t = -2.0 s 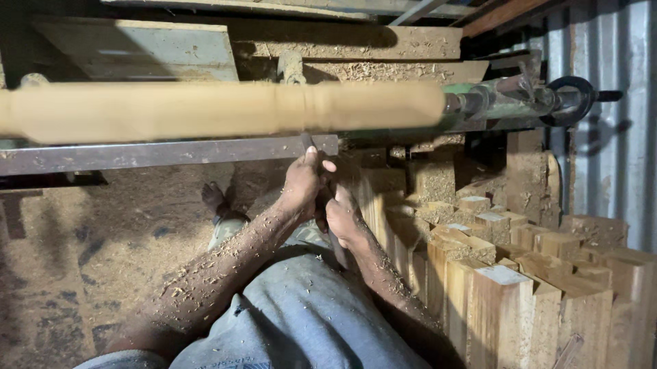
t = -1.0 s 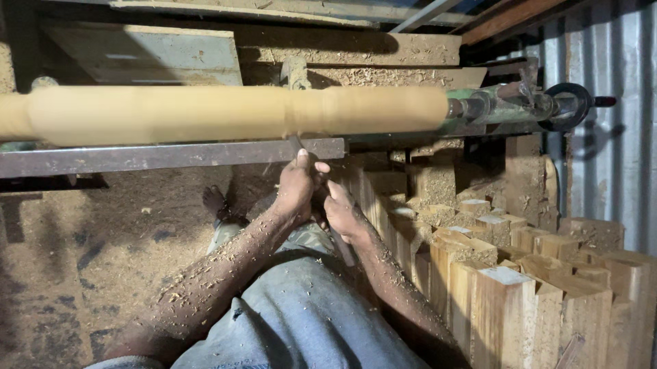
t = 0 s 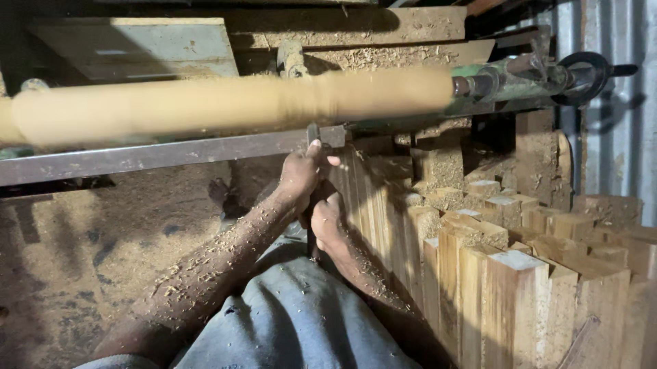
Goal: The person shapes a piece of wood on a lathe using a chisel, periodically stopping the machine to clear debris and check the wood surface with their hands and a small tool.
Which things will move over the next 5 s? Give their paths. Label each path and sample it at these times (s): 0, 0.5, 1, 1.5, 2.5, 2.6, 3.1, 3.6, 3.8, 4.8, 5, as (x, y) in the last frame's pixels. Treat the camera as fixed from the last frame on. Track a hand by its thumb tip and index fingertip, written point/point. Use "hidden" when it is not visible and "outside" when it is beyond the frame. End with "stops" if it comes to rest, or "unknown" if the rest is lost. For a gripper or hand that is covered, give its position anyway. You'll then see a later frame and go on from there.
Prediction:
left hand: (317, 143)/(332, 164) (326, 145)/(340, 160) (319, 145)/(333, 162) (314, 146)/(330, 163) (300, 147)/(321, 162) (299, 147)/(319, 162) (292, 145)/(313, 158) (308, 144)/(323, 160) (318, 144)/(329, 163) stops

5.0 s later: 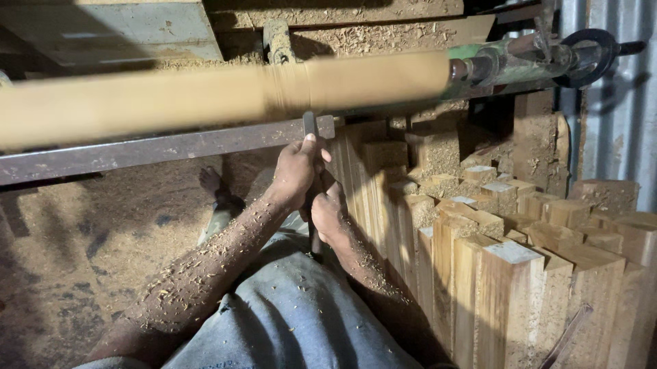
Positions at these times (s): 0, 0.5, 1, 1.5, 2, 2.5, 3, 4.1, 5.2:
right hand: (308, 173)/(302, 170) (320, 191)/(310, 164) (318, 178)/(308, 166) (307, 175)/(300, 173) (310, 172)/(302, 170) (313, 184)/(306, 165) (319, 181)/(309, 165) (306, 176)/(301, 169) (308, 176)/(304, 170)

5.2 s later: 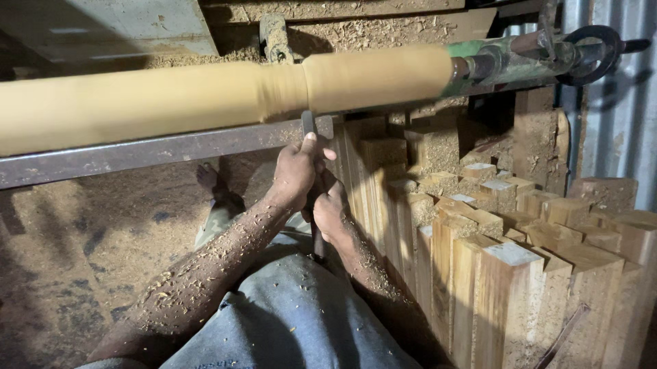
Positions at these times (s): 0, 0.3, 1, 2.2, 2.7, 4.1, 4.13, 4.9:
left hand: (311, 136)/(329, 156) (308, 135)/(325, 149) (286, 139)/(307, 150) (305, 137)/(319, 156) (292, 132)/(319, 149) (308, 139)/(322, 151) stops

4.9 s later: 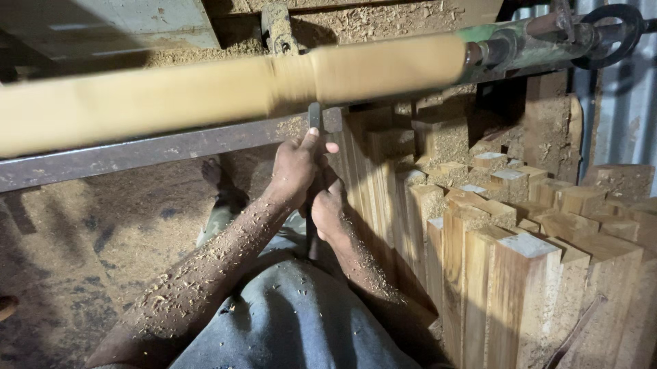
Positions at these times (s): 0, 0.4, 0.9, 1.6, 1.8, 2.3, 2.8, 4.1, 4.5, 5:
long dark metal chisel: (313, 181) (316, 181) (325, 180) (307, 179) (309, 181) (329, 176) (318, 183) (313, 188) (307, 186) (326, 178)
left hand: (313, 130)/(330, 150) (314, 129)/(330, 148) (314, 128)/(331, 142) (305, 131)/(320, 142) (307, 133)/(321, 152) (302, 129)/(326, 142) (293, 132)/(319, 144) (302, 130)/(317, 148) (315, 131)/(327, 153) (294, 131)/(314, 139)
right hand: (310, 168)/(304, 160) (312, 167)/(305, 163) (324, 175)/(314, 159) (317, 189)/(314, 174) (311, 180)/(305, 170) (326, 169)/(316, 167) (319, 177)/(304, 169) (316, 185)/(307, 171) (310, 184)/(305, 170) (321, 165)/(310, 175)

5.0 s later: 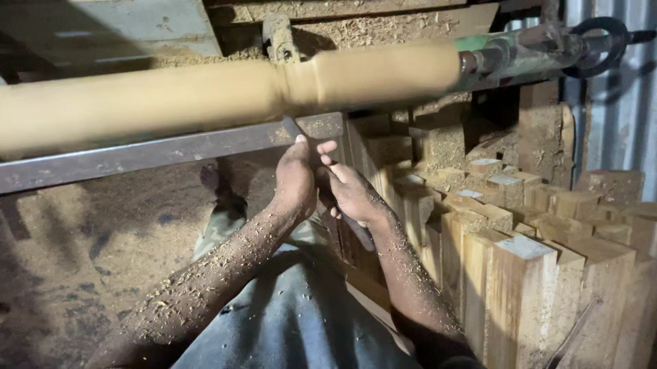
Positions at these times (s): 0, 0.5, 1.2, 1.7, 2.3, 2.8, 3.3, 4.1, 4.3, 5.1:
long dark metal chisel: (328, 183) (315, 197) (304, 197) (303, 199) (330, 187) (314, 191) (315, 191) (343, 182) (339, 183) (345, 184)
left hand: (298, 138)/(317, 145) (292, 140)/(319, 154) (300, 141)/(318, 156) (296, 138)/(310, 153) (310, 135)/(327, 149) (314, 139)/(331, 155) (315, 138)/(331, 157) (317, 137)/(339, 145) (313, 136)/(336, 143) (312, 140)/(331, 145)
right hand: (323, 170)/(313, 180) (316, 183)/(302, 174) (308, 188)/(302, 176) (308, 191)/(301, 190) (329, 178)/(315, 176) (314, 180)/(307, 171) (317, 183)/(312, 167) (341, 167)/(329, 173) (337, 170)/(327, 172) (337, 169)/(330, 176)

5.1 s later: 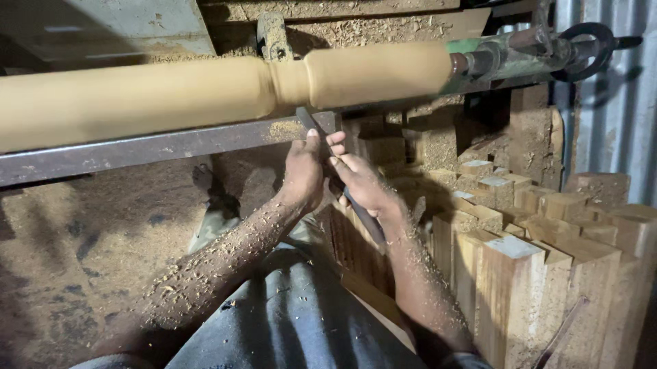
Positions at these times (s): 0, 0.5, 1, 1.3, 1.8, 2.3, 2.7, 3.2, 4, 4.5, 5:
long dark metal chisel: (341, 176) (309, 185) (308, 187) (270, 256) (114, 267) (14, 261) (19, 258) (3, 255) (14, 259) (87, 279) (40, 277)
left hand: (308, 131)/(328, 136) (300, 131)/(326, 148) (275, 142)/(296, 145) (216, 243)/(225, 240) (34, 274)/(67, 252) outside/(1, 229) outside/(36, 205) outside/(26, 215) outside/(22, 209) unknown
right hand: (333, 160)/(326, 168) (313, 170)/(303, 168) (300, 172)/(290, 171) (259, 264)/(264, 256) (98, 262)/(118, 272) (21, 239)/(35, 254) (10, 239)/(14, 240) (0, 246)/(20, 217) outside/(7, 246) (67, 282)/(77, 284) (28, 258)/(36, 270)

